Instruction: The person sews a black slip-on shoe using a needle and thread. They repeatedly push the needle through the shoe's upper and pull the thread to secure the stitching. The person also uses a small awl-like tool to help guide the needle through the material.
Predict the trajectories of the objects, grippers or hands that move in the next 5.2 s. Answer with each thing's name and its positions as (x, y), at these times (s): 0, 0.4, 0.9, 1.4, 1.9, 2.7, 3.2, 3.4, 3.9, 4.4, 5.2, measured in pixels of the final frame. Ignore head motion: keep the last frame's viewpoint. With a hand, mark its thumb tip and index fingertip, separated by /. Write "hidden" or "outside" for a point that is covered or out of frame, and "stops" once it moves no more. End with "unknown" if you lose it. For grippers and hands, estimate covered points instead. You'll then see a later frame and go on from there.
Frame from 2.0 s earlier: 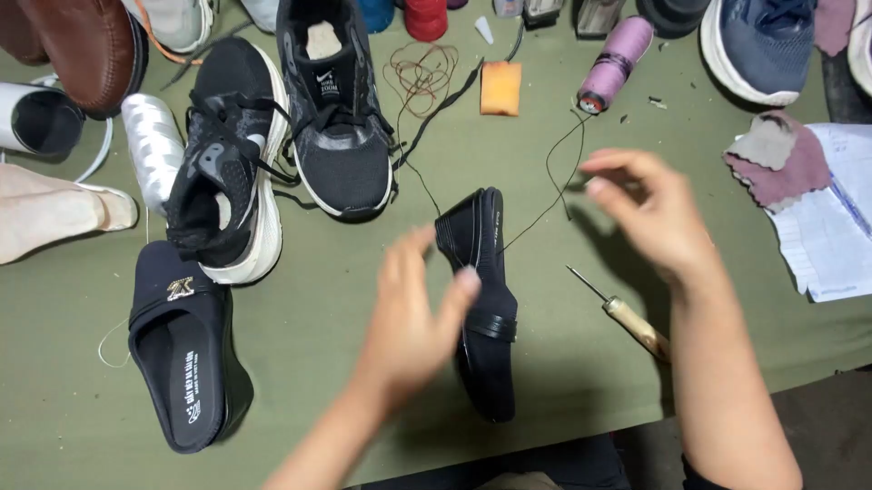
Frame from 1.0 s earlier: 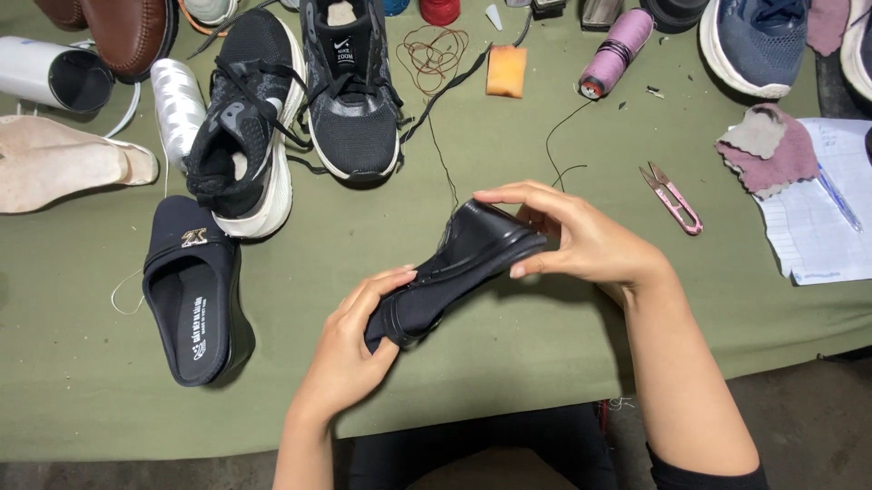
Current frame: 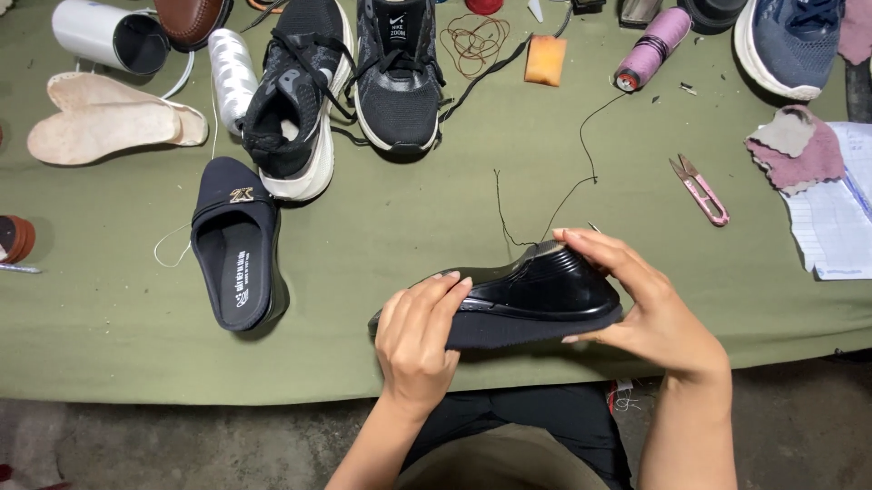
black wedge slip-on shoe: (504, 302) (501, 266) (494, 195) (476, 186) (478, 205) (488, 198) (497, 192) (498, 198) (495, 194) stops
wooden-handled awl: (633, 252) (633, 252) (633, 252) (633, 252) (633, 252) (633, 252) (641, 254) (639, 260) (565, 222) (552, 198) (542, 178)
length of black sewing thread: (518, 241) (518, 241) (518, 241) (504, 180) (484, 226) (504, 281) (497, 304) stops
left hand: (413, 313)/(463, 283) (416, 285)/(459, 254) (464, 246)/(472, 195) (455, 196)/(455, 184) (453, 206)/(450, 216) (484, 199)/(460, 196) (482, 188)/(482, 201) (476, 208)/(485, 196) (482, 198)/(471, 185) (483, 179)/(467, 182) (479, 172)/(462, 182)
right hand: (562, 346)/(568, 239) (562, 281)/(551, 207) (522, 191)/(492, 149) (502, 172)/(504, 150) (486, 228)/(484, 227) (466, 310)/(471, 332) (633, 295)/(656, 261) (644, 289)/(656, 281) (564, 248)/(558, 220) (559, 222)/(554, 200) (548, 206)/(546, 187)

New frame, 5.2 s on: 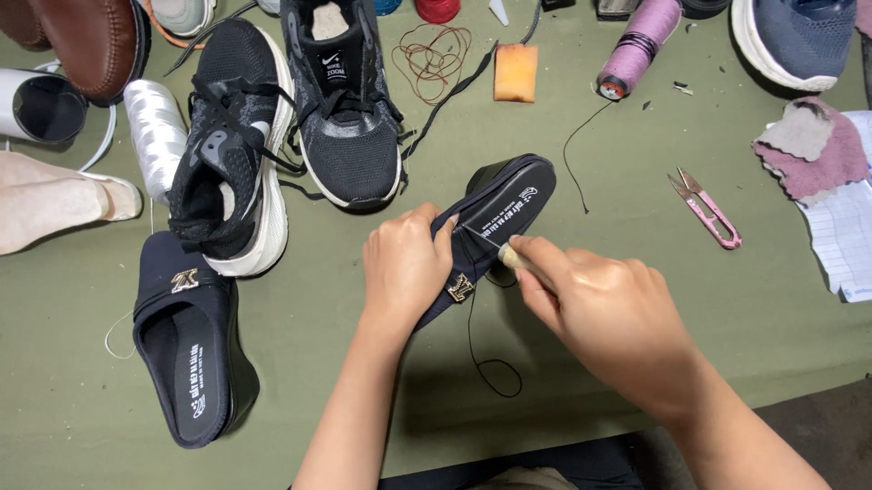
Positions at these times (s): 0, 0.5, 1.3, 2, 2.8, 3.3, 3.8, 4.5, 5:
black wedge slip-on shoe: (470, 245) (471, 247) (476, 245) (494, 248) (489, 234) (493, 232) (488, 231) stops
wooden-handled awl: (515, 260) (513, 256) (515, 252) (543, 303) (549, 306) (541, 304) (530, 315) (526, 286) (530, 297)
left hand: (449, 221)/(432, 233) (452, 222)/(436, 236) (453, 223)/(439, 235) (474, 251)/(477, 244) (473, 246)/(472, 234) (473, 246)/(472, 235) (468, 246)/(467, 232) (467, 242)/(464, 232) (460, 244)/(462, 233)
right hand: (528, 275)/(524, 251) (532, 272)/(536, 255) (532, 266)/(540, 262) (547, 323)/(550, 296) (540, 316)/(545, 292) (543, 310)/(533, 307) (534, 311)/(533, 317) (527, 298)/(532, 285) (527, 308)/(530, 290)

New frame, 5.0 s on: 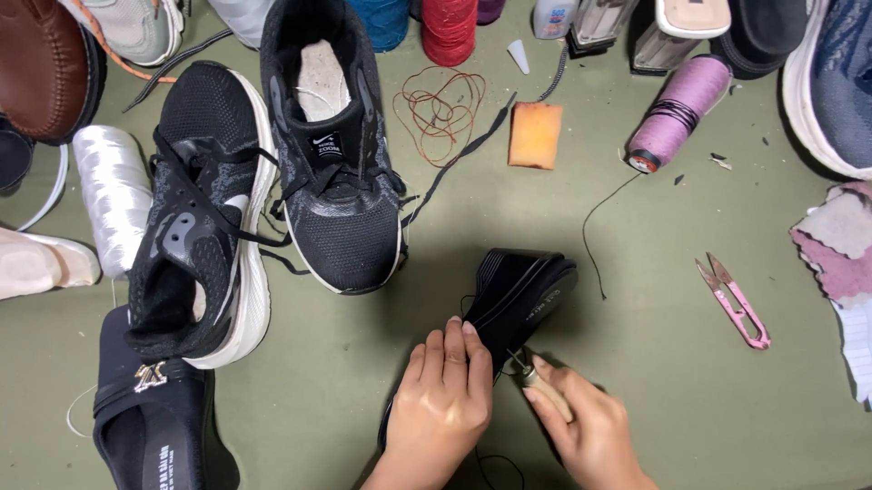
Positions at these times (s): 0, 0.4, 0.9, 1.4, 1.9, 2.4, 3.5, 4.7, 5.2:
black wedge slip-on shoe: (492, 335) (488, 335) (486, 335) (483, 330) (478, 334) (480, 325) (504, 338) (484, 358) (484, 358)
wooden-handled awl: (538, 385) (534, 391) (532, 384) (534, 377) (526, 365) (526, 365) (543, 384) (536, 376) (537, 372)
length of black sewing thread: (490, 457) (490, 457) (490, 457) (490, 457) (490, 457) (490, 457) (490, 457) (470, 316) (507, 295)
left hand: (467, 350)/(468, 331) (453, 346)/(460, 324) (448, 343)/(458, 324) (442, 343)/(451, 318) (438, 338)/(447, 315) (440, 336)/(448, 316) (481, 351)/(486, 344) (471, 315)/(459, 326) (512, 292)/(492, 292)
right hand: (534, 395)/(537, 372) (538, 379)/(529, 379) (533, 380)/(520, 371) (524, 363)/(525, 372) (518, 363)/(515, 350) (514, 365)/(517, 360) (539, 394)/(552, 384) (544, 378)/(536, 391) (537, 375)/(531, 385)

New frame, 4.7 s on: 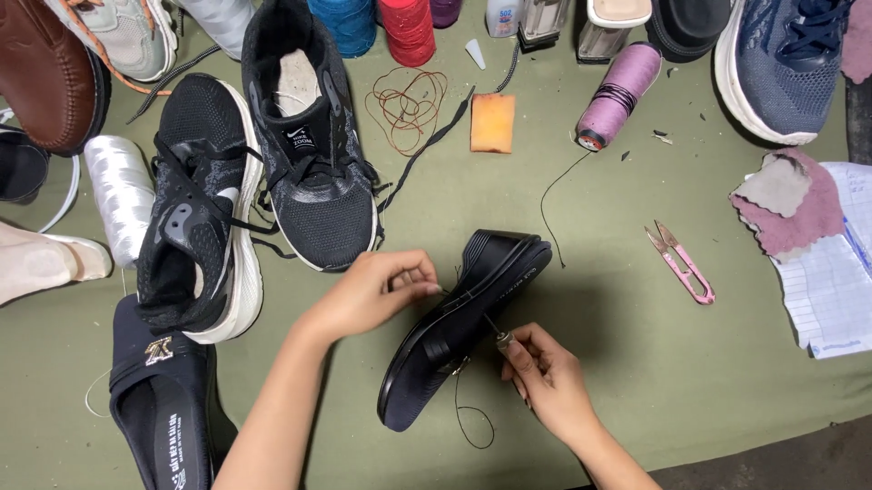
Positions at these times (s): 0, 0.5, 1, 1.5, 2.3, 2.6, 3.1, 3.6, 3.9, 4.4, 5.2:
black wedge slip-on shoe: (458, 324) (458, 324) (458, 324) (458, 324) (458, 324) (458, 324) (458, 324) (458, 324) (471, 300) (460, 319) (463, 320)
wooden-handled awl: (505, 342) (506, 338) (507, 335) (502, 340) (502, 339) (504, 340) (500, 340) (500, 339) (497, 340) (508, 365) (502, 367)
length of black sewing thread: (444, 291) (476, 270) (497, 277) (422, 306) (437, 278) (442, 283) (447, 284) (475, 286) (393, 278) (405, 311) (405, 311)
left hand: (439, 287)/(429, 296) (477, 265)/(459, 265) (492, 270)/(481, 279) (423, 303)/(401, 317) (438, 286)/(448, 275) (437, 277)/(432, 286) (444, 285)/(435, 284) (472, 282)/(454, 290) (465, 297)/(448, 311) (496, 356)/(453, 341) (446, 336)/(439, 372)
right hand: (511, 342)/(507, 356) (506, 340)/(502, 351) (512, 333)/(497, 350) (505, 337)/(493, 355) (506, 337)/(489, 352) (513, 333)/(490, 353) (507, 335)/(490, 351) (504, 334)/(493, 357) (500, 339)/(491, 353) (493, 364)/(503, 356) (484, 369)/(502, 363)

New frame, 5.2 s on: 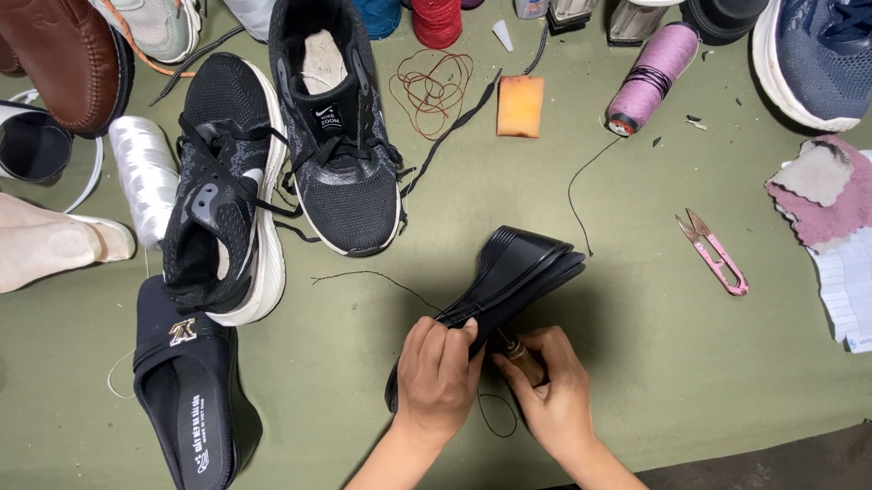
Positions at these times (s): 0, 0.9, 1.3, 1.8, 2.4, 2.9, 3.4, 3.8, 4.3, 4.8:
black wedge slip-on shoe: (485, 308) (492, 312) (498, 315) (497, 324) (501, 327) (511, 334) (517, 341) (522, 342) (518, 340) (515, 340)
wooden-handled awl: (522, 358) (522, 360) (523, 360) (524, 364) (534, 369) (541, 378) (549, 391) (550, 408) (550, 395) (545, 397)
left hand: (469, 323)/(462, 359) (483, 323)/(473, 362) (487, 322)/(478, 361) (490, 315)/(484, 328) (497, 318)/(487, 330) (505, 324)/(494, 340) (510, 334)/(500, 350) (512, 336)/(501, 352) (511, 316)/(500, 322) (497, 312)/(485, 326)
right hand: (503, 359)/(522, 353) (523, 360)/(513, 373) (516, 362)/(510, 362) (523, 360)/(517, 371) (523, 371)/(536, 371) (527, 381)/(543, 379) (535, 393)/(549, 393) (542, 394)/(532, 411) (533, 387)/(546, 387) (526, 386)/(525, 397)

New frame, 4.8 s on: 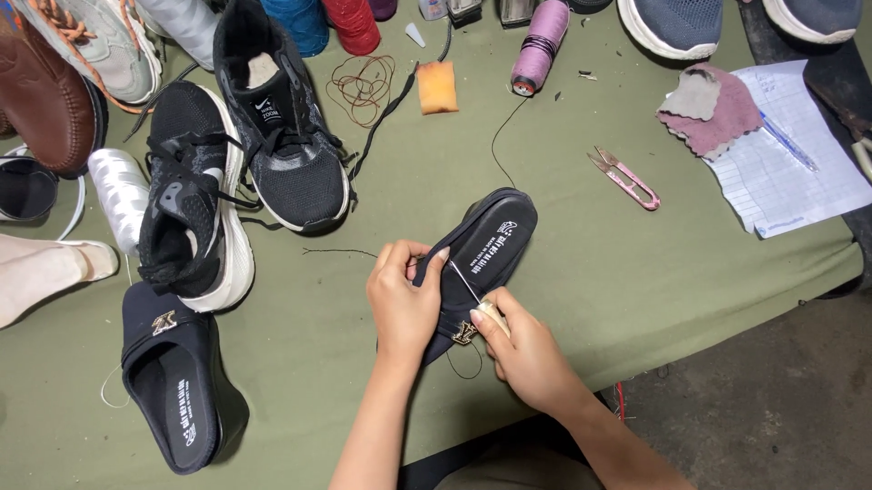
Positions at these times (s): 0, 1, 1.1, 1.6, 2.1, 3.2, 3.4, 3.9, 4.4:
black wedge slip-on shoe: (461, 275) (448, 274) stops
wooden-handled awl: (490, 314) (478, 318) (476, 316) (476, 305) (544, 246) (558, 251) stops
length of black sewing thread: (365, 253) (436, 263) (438, 259) (430, 259) (434, 264) (441, 257) (443, 257) (452, 256) (453, 248)
left hand: (440, 253)/(431, 266) (439, 277)/(416, 297) (435, 273)/(411, 296) (437, 274)/(411, 296) (434, 284)/(409, 287) (440, 276)/(416, 284) (443, 277)/(418, 287) (447, 276)/(418, 271) (434, 274)/(415, 264)
right hand: (478, 315)/(481, 327) (468, 319)/(476, 322) (467, 315)/(475, 318) (467, 310)/(483, 312) (535, 260)/(549, 245) (445, 260)/(444, 256) (449, 262)/(447, 259) (452, 260)/(455, 257) (456, 256)/(454, 245)

